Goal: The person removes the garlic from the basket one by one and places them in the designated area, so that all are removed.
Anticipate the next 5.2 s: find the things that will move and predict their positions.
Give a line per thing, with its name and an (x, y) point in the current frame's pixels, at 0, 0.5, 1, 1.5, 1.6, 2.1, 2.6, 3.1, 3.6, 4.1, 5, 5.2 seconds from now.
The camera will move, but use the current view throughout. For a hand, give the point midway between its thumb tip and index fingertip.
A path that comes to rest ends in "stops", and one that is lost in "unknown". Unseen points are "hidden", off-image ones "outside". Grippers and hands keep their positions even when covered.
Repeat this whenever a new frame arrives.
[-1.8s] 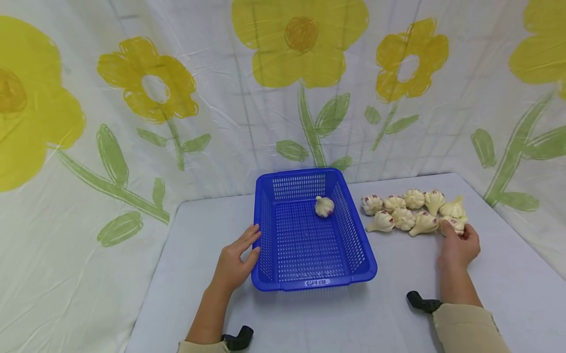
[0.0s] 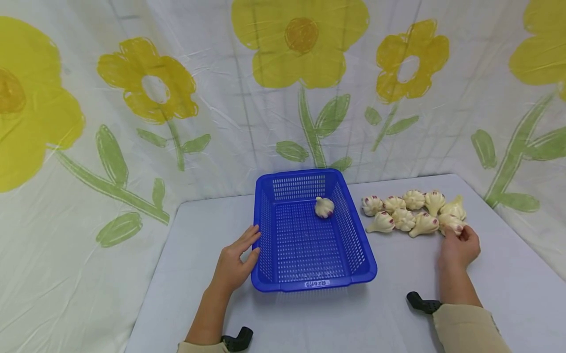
right hand: (453, 227) (455, 227) (454, 227) (460, 227) (461, 223) (421, 182) (352, 183) (323, 201) (320, 208) (318, 215) (316, 217) (314, 213)

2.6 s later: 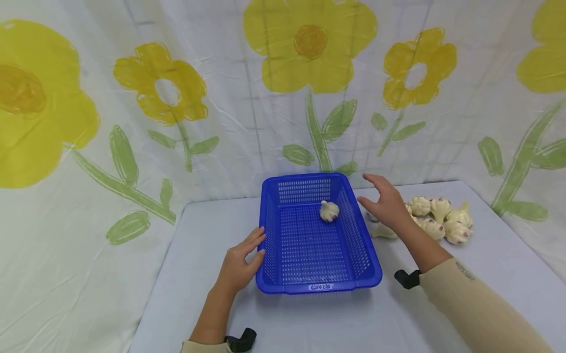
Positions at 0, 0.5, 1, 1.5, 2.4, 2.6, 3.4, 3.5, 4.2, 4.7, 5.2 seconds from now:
white garlic bulb with purple tips: (329, 211) (329, 211) (328, 211) (327, 218) (327, 218) (325, 214) (323, 202) (324, 200) (368, 191) (406, 218) (410, 237)
right hand: (358, 187) (328, 204) (325, 212) (323, 218) (321, 220) (319, 216) (319, 203) (321, 201) (364, 192) (399, 220) (405, 244)

